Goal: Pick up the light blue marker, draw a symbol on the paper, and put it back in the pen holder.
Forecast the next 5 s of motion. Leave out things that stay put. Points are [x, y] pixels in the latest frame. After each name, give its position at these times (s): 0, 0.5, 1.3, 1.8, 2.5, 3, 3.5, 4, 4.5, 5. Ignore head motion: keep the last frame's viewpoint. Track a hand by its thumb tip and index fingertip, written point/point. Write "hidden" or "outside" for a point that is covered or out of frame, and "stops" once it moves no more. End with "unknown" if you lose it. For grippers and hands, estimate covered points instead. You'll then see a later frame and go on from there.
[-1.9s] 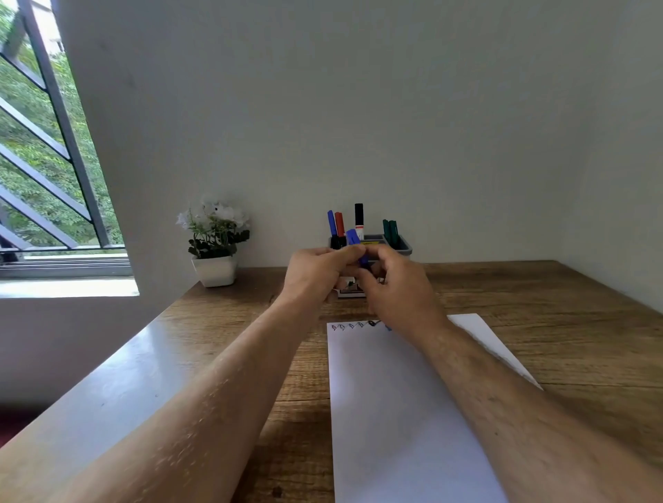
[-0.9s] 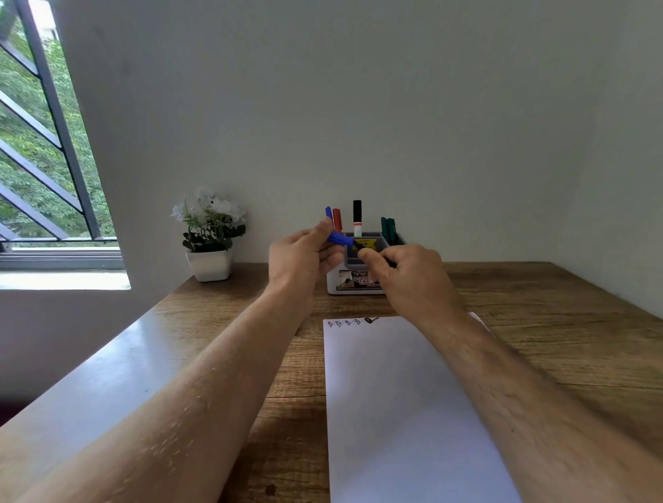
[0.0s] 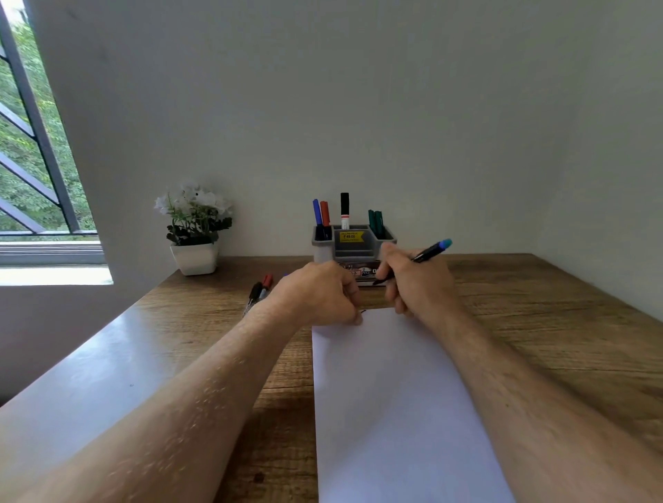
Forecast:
slim black marker with blue cap: [414, 260] [406, 279] [400, 280] [398, 281] [413, 264] [402, 256] [383, 255] [365, 249] [348, 258] [339, 253]
left hand: [361, 317]/[360, 304] [360, 324]/[360, 312] [357, 322]/[357, 312] [357, 322]/[356, 312] [329, 271]/[351, 253] [316, 253]/[311, 226] [330, 247]/[326, 225] [319, 234]/[315, 233] [308, 241]/[304, 238] [331, 247]/[304, 223]
right hand: [382, 250]/[377, 273] [372, 299]/[378, 301] [364, 299]/[382, 304] [362, 301]/[380, 305] [370, 272]/[380, 272] [381, 251]/[378, 254] [372, 248]/[371, 252] [374, 246]/[368, 246] [362, 259]/[358, 269] [358, 254]/[355, 264]

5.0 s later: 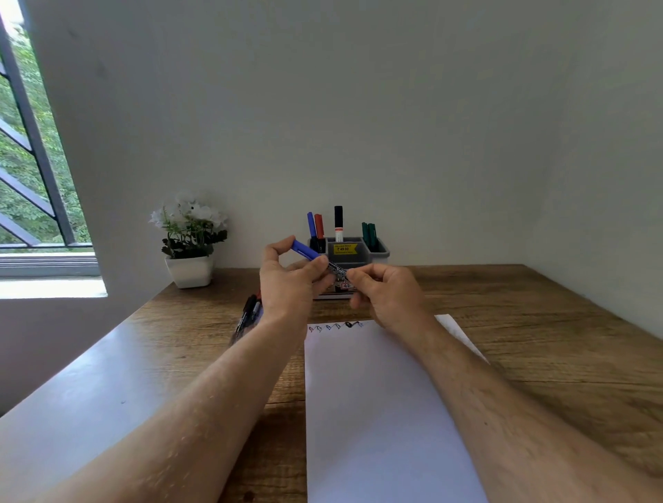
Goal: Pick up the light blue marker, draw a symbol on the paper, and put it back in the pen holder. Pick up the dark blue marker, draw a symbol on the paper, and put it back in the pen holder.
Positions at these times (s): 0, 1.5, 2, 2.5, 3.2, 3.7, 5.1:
slim black marker with blue cap: [331, 267] [371, 230] stops
thick black and white marker with dark blue cap: [280, 295] [280, 295] hidden hidden [300, 286] [309, 237] [351, 251]
left hand: [324, 260]/[297, 237] [365, 227]/[355, 211] [309, 267]/[305, 263] [286, 285]/[287, 282] [296, 288]/[289, 285] [318, 234]/[300, 221] [339, 227]/[342, 238]
right hand: [350, 267]/[348, 276] [367, 287]/[363, 293] [353, 285]/[358, 295] [350, 286]/[354, 295] [348, 286]/[352, 296] [347, 265]/[344, 266] [343, 247]/[335, 258]

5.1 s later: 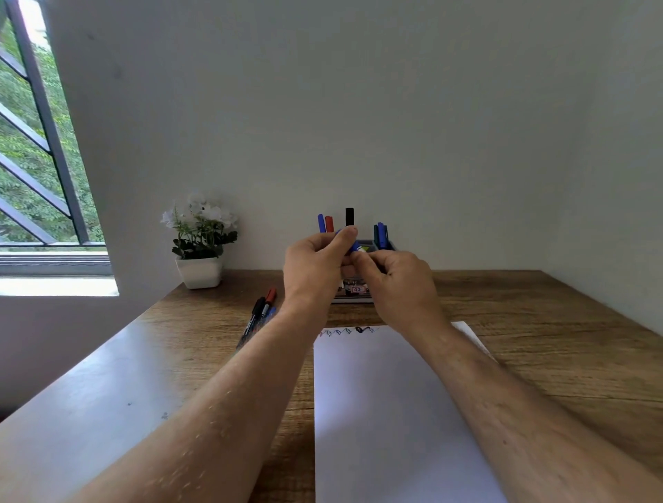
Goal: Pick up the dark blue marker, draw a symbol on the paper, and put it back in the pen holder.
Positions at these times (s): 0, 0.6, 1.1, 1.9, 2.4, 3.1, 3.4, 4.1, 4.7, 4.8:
thick black and white marker with dark blue cap: [364, 254] [385, 245] [409, 269] [413, 298] [411, 299] [414, 297] [423, 287] [404, 265] [371, 263] [370, 263]
left hand: [352, 229]/[354, 240] [326, 235]/[341, 226] [367, 325]/[365, 316] [370, 336]/[365, 326] [370, 335]/[364, 326] [368, 338]/[363, 327] [360, 286]/[369, 289] [331, 243]/[347, 242] [332, 239]/[328, 244] [328, 240]/[326, 244]
right hand: [355, 250]/[347, 261] [383, 239]/[368, 241] [400, 264]/[394, 265] [383, 315]/[392, 319] [380, 313]/[391, 319] [385, 310]/[397, 317] [386, 296]/[398, 303] [406, 262]/[381, 258] [385, 265]/[383, 264] [381, 265]/[378, 263]

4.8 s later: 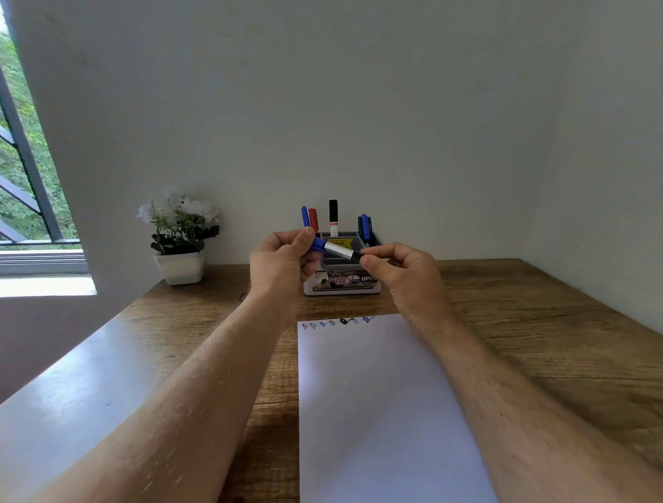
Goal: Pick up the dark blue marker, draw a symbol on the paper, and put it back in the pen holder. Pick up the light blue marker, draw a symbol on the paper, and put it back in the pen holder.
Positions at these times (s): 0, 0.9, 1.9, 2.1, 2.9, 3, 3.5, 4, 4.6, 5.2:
thick black and white marker with dark blue cap: [352, 255] [343, 255] [347, 212] [348, 223] stops
slim black marker with blue cap: [255, 307] [255, 307] [255, 307] [255, 307] [255, 307] [255, 307] [255, 307] [255, 347] [307, 287] [347, 275]
left hand: [310, 232]/[308, 236] [322, 242]/[302, 225] [347, 202]/[350, 183] [347, 208]/[349, 195] [290, 241]/[286, 238] [282, 259]/[276, 254] [253, 300]/[244, 293] [288, 320]/[265, 301] [309, 251]/[305, 251] [328, 242]/[328, 227]
right hand: [364, 257]/[361, 255] [356, 252]/[353, 263] [351, 260]/[365, 291] [348, 263]/[365, 292] [350, 263]/[365, 292] [350, 264]/[366, 292] [349, 265]/[366, 292] [348, 265]/[365, 293] [335, 268]/[343, 293] [332, 265]/[332, 271]

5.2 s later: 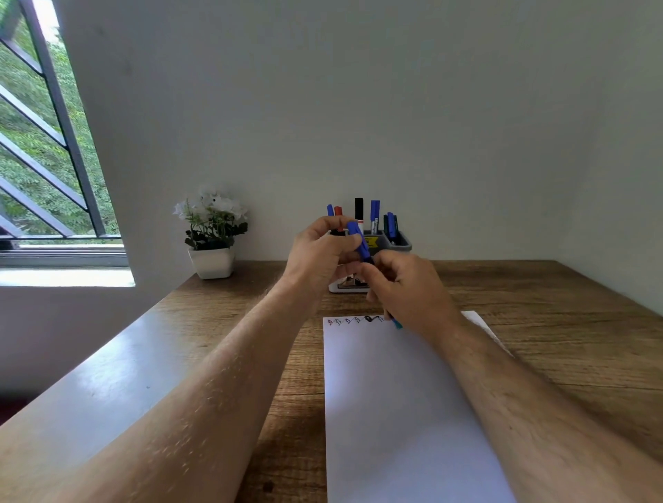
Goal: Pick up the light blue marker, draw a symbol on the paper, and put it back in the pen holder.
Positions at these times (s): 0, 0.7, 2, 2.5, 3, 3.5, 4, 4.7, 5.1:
slim black marker with blue cap: [374, 273] [374, 266] [392, 253] [413, 270] [409, 253] [439, 284] stops
left hand: [355, 240]/[356, 225] [357, 235]/[360, 237] [329, 230]/[348, 218] [383, 307]/[383, 296] [389, 327]/[388, 316] stops
right hand: [359, 263]/[359, 269] [367, 252]/[361, 274] [391, 235]/[372, 250] [416, 244]/[408, 237] [404, 261]/[411, 266] [406, 300]/[405, 305] [400, 305]/[414, 311] stops

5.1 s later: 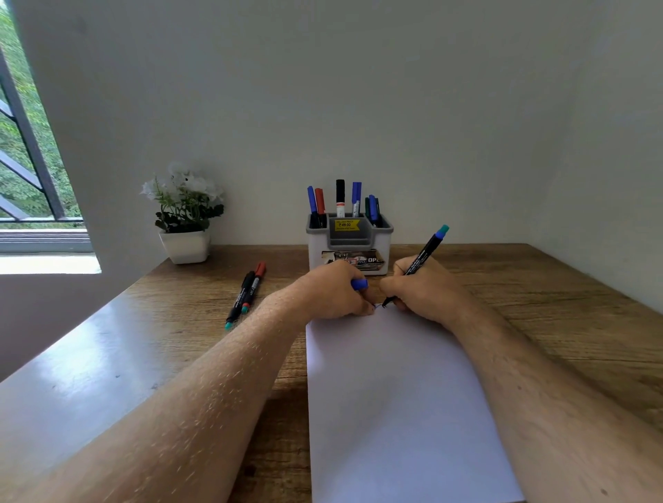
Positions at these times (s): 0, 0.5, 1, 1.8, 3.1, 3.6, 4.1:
slim black marker with blue cap: [415, 265] [418, 262] [426, 254] [414, 246] [361, 239] stops
left hand: [371, 309]/[368, 298] [371, 309]/[369, 299] [369, 308]/[370, 294] [367, 275]/[364, 248] [316, 212]/[309, 214] stops
right hand: [380, 288]/[395, 294] [383, 285]/[398, 290] [386, 269]/[398, 274] [371, 250]/[381, 249] [368, 250]/[365, 238] [376, 235]/[370, 237] [383, 231]/[369, 244]

